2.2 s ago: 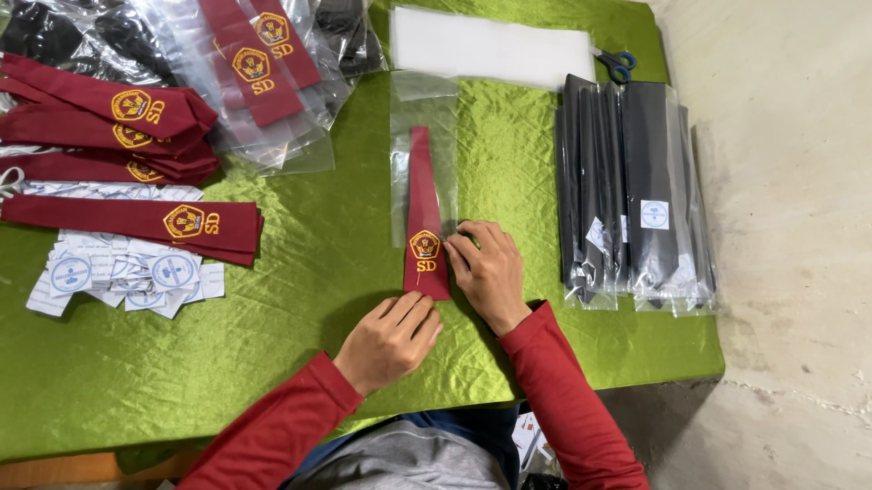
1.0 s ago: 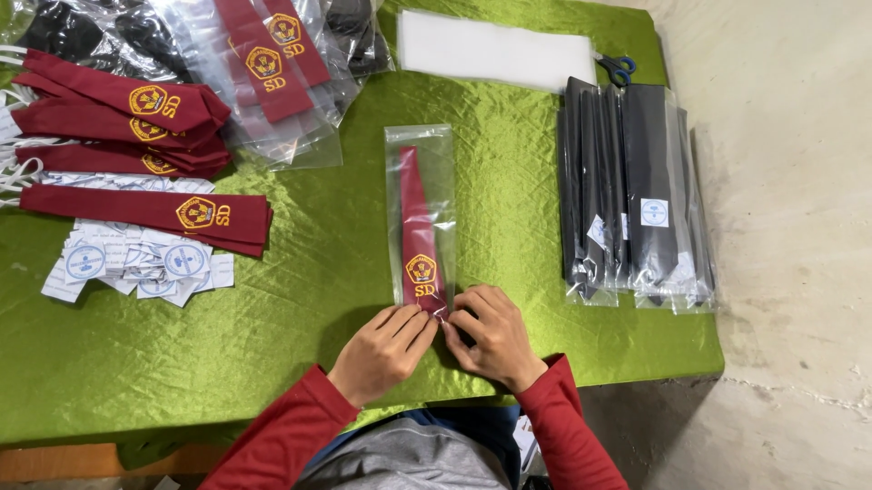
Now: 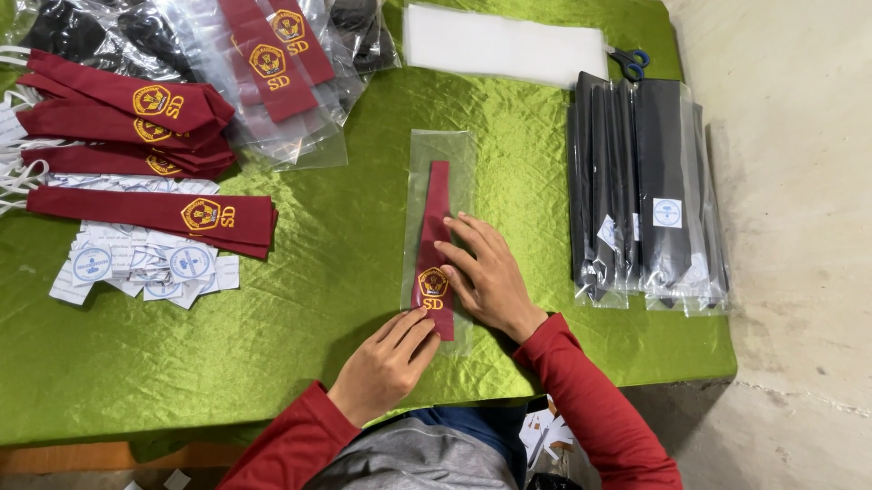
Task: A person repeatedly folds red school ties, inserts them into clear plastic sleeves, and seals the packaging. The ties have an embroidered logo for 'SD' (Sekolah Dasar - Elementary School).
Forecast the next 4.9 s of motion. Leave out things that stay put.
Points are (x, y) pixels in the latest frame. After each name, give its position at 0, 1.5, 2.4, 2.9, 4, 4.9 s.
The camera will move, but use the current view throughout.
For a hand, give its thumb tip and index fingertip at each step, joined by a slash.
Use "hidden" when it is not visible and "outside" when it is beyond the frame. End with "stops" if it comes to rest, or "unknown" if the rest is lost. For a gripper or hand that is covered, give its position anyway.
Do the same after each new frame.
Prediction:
red school tie with SD logo: (435, 252) (429, 239) (428, 242) (430, 240) (413, 223) (415, 209)
clear plastic sleeve: (440, 241) (434, 239) (432, 243) (434, 240) (416, 223) (418, 207)
left hand: (426, 344)/(434, 334) (440, 373)/(437, 330) (433, 342)/(430, 299) (439, 343)/(430, 297) (408, 195)/(391, 190) (405, 166)/(428, 170)
right hand: (443, 268)/(437, 242) (460, 149)/(466, 135) (414, 193)/(413, 152) (411, 245)/(397, 205) (428, 177)/(435, 170) (426, 165)/(428, 143)

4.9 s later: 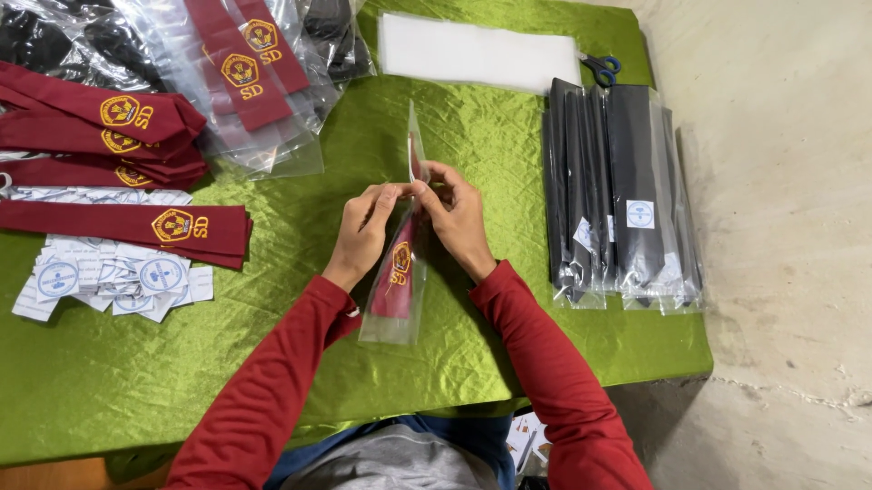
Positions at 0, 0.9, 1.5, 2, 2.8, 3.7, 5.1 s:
red school tie with SD logo: (406, 229) (408, 227) (405, 219) (415, 221) (421, 227) (416, 247) (413, 242)
clear plastic sleeve: (409, 226) (405, 227) (403, 217) (414, 217) (418, 224) (413, 247) (416, 240)
left hand: (394, 187)/(418, 189) (389, 195)/(371, 159) (391, 202)/(388, 179) (441, 329)/(435, 302) (433, 340)/(431, 309) (412, 216)/(399, 183) (398, 222)/(388, 181)
right hand: (416, 184)/(417, 162) (424, 193)/(432, 159) (439, 185)/(438, 167) (421, 254)/(400, 246) (418, 164)/(423, 130) (424, 276)/(420, 258) (426, 182)/(424, 191)

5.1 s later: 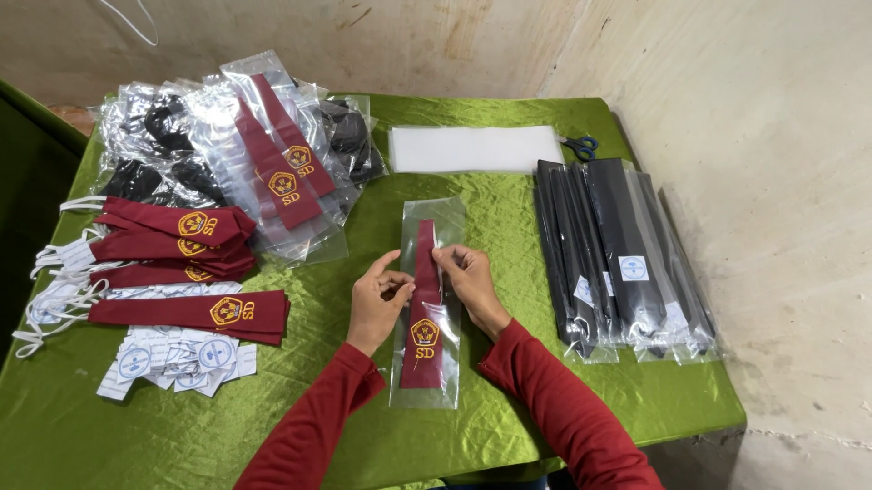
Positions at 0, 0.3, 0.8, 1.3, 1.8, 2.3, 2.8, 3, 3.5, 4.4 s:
clear plastic sleeve: (428, 302) (432, 304) (430, 306) (413, 286) (421, 289) (423, 303) (422, 296) stops
left hand: (411, 287)/(400, 252) (415, 290)/(405, 255) (413, 293)/(411, 263) (409, 291)/(391, 246) (423, 336)/(415, 305) (434, 384)/(422, 353) (434, 406)/(428, 373) stops
right hand: (432, 249)/(431, 258) (430, 239)/(428, 249) (422, 231)/(422, 233) (425, 246)/(459, 205) (432, 338)/(428, 316) (440, 351)/(434, 330) (420, 354)/(402, 326) (416, 294)/(407, 259) (426, 264)/(423, 230) (436, 211)/(443, 189)

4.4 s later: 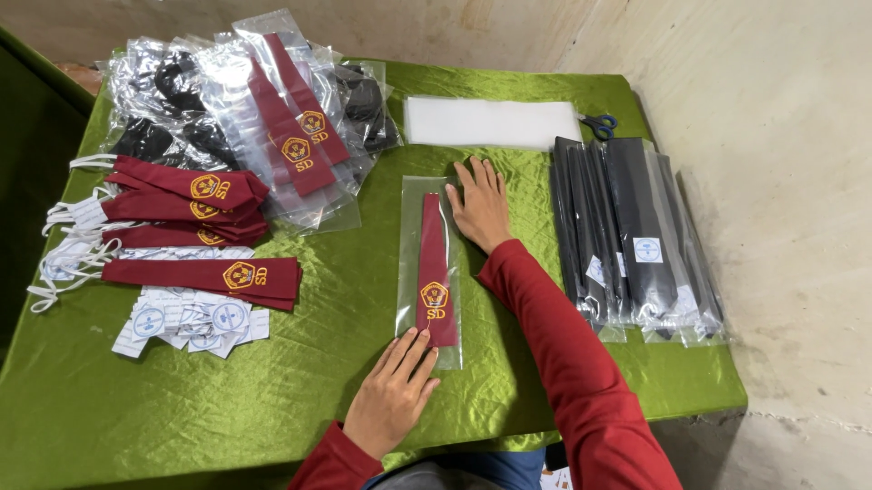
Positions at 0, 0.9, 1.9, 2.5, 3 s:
red school tie with SD logo: (433, 271) (414, 245) (430, 251) stops
clear plastic sleeve: (429, 271) (412, 239) (431, 249) stops
left hand: (437, 382)/(436, 349) (371, 290)/(369, 268) (385, 295)/(378, 274) stops
right hand: (450, 186)/(457, 164) (514, 244)/(513, 226) (489, 275)/(493, 244) (509, 268)/(520, 241) (518, 268)/(526, 243)

